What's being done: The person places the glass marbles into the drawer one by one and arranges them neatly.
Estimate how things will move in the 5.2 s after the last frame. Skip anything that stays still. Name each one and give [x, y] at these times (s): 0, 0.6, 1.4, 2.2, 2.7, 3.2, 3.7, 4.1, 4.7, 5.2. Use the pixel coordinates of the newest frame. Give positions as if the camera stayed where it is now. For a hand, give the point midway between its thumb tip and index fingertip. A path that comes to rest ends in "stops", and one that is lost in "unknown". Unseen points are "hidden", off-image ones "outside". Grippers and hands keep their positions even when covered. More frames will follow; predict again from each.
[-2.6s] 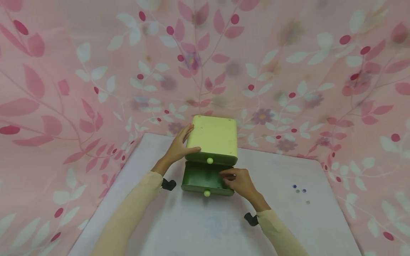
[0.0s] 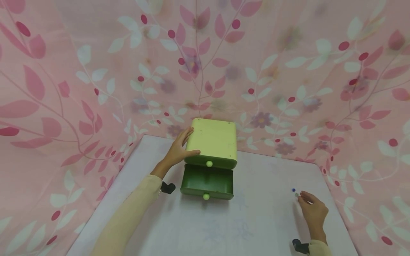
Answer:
clear glass marble: hidden hidden [307, 205] [307, 204] [306, 204] [300, 195] [292, 186] [281, 182] [267, 176] [256, 174]
right hand: [301, 195] [307, 199] [309, 204] [309, 206] [309, 206] [302, 195] [292, 185] [281, 181] [267, 175] [254, 173]

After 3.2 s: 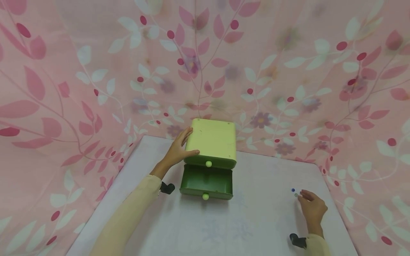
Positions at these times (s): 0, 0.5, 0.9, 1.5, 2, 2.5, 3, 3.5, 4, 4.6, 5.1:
clear glass marble: [299, 195] [291, 185] [281, 181] [267, 175] [255, 173] [248, 172] [237, 177] [227, 179] [221, 178] [218, 180] hidden
right hand: [302, 194] [291, 184] [280, 181] [266, 175] [253, 173] [247, 171] [236, 177] [226, 179] [219, 179] [217, 181] [217, 182]

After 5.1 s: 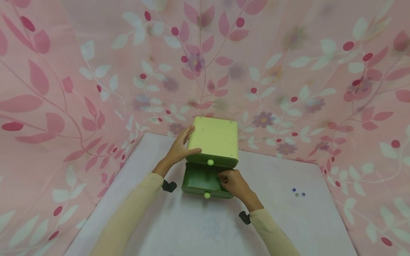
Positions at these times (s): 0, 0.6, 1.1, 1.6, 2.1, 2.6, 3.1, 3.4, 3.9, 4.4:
right hand: [219, 181] [220, 182] [219, 182] [219, 181] [218, 182] [218, 181] [217, 180] [217, 180] [217, 180] [228, 178]

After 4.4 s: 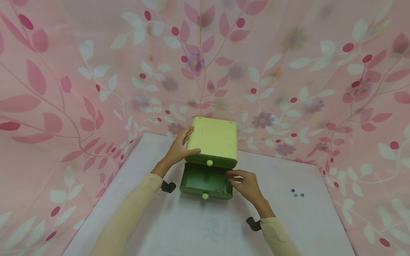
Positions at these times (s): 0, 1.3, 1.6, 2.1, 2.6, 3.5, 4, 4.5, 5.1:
right hand: [228, 178] [285, 183] [294, 186] [299, 190] [302, 192] [304, 196] [304, 196] [305, 197] [300, 194]

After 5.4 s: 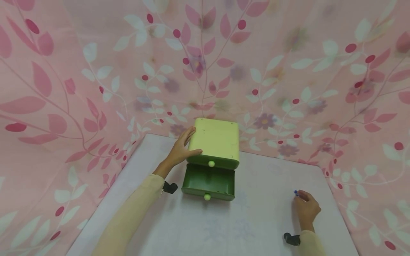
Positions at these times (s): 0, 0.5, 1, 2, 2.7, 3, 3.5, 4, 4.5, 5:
blue glass marble: [297, 195] [290, 189] [279, 182] [254, 173] [244, 169] [241, 170] [238, 170] [234, 172] [229, 174] [225, 177]
right hand: [299, 196] [291, 189] [280, 182] [254, 174] [243, 170] [241, 171] [238, 171] [235, 173] [229, 175] [223, 178]

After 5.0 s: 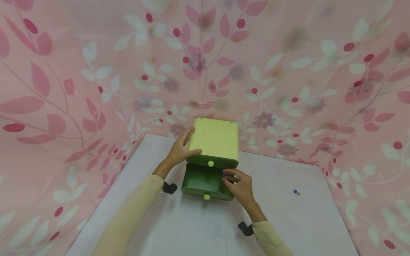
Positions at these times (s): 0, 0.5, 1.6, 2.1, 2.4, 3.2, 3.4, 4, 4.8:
blue glass marble: [224, 176] [220, 179] [210, 184] [210, 185] [210, 185] [208, 188] hidden hidden hidden
right hand: [223, 177] [218, 180] [209, 184] [209, 185] [208, 184] [207, 184] [207, 183] [208, 179] [219, 178]

